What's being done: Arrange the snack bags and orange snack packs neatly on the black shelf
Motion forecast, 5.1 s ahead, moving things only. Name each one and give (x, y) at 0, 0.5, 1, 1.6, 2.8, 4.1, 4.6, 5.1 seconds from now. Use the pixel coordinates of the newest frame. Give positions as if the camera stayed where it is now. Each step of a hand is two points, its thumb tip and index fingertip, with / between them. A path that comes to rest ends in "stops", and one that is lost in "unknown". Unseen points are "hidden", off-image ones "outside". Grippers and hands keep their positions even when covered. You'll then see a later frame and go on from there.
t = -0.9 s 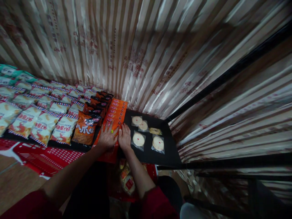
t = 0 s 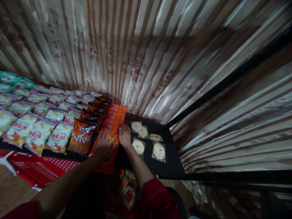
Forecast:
right hand: (121, 128)/(120, 125) (124, 121)/(121, 118) (124, 117)/(125, 116) (123, 116)/(125, 116) (123, 116)/(124, 117) (124, 135)/(122, 129) (124, 127)/(123, 124) (124, 129)/(123, 125)

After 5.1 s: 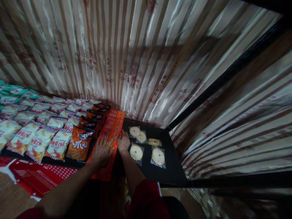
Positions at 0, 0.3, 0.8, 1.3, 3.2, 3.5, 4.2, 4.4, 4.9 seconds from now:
left hand: (113, 147)/(114, 138) (113, 147)/(114, 139) (113, 147)/(114, 139) (111, 144)/(113, 139) (119, 123)/(118, 118) stops
right hand: (122, 134)/(121, 130) (123, 134)/(121, 130) (122, 134)/(121, 131) (123, 135)/(121, 131) (126, 118)/(125, 117) stops

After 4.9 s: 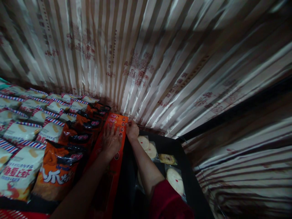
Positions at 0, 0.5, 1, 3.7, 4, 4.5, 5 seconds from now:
right hand: (127, 124)/(127, 123) (128, 123)/(128, 123) (128, 123)/(127, 124) (125, 129)/(124, 128) stops

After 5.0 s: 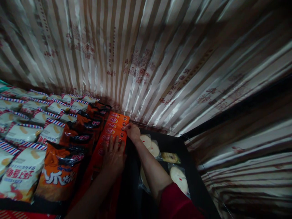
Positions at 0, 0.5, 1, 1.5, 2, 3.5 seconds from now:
left hand: (124, 154)/(123, 141) (123, 155)/(123, 142) (123, 153)/(122, 142) (119, 143)/(121, 135) (118, 144)/(117, 136) (117, 148)/(118, 138)
right hand: (125, 128)/(125, 128) (130, 130)/(126, 128) (127, 135)/(122, 130) (130, 132)/(123, 130) (126, 137)/(122, 130) (126, 138)/(126, 132)

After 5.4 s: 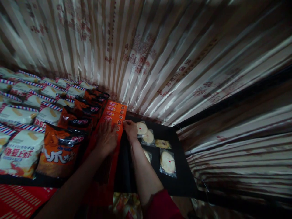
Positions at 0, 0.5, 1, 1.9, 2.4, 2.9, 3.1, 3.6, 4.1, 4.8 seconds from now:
left hand: (116, 134)/(116, 125) (116, 134)/(116, 125) (121, 140)/(120, 128) (122, 144)/(120, 130) (122, 144)/(121, 129) (120, 141)/(118, 128) (120, 142)/(117, 128) (120, 142)/(118, 128) (122, 145)/(120, 132) unknown

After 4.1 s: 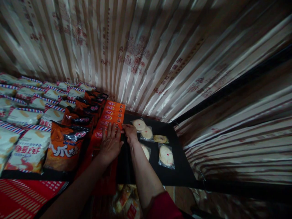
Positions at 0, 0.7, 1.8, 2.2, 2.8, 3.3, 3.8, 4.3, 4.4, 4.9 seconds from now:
right hand: (122, 124)/(121, 126) (123, 123)/(122, 126) (123, 123)/(122, 126) (122, 123)/(122, 126) (122, 124)/(121, 125) (122, 124)/(121, 126) (122, 123)/(121, 126) (122, 125)/(121, 126) (122, 126)/(121, 128) (123, 134)/(122, 134)

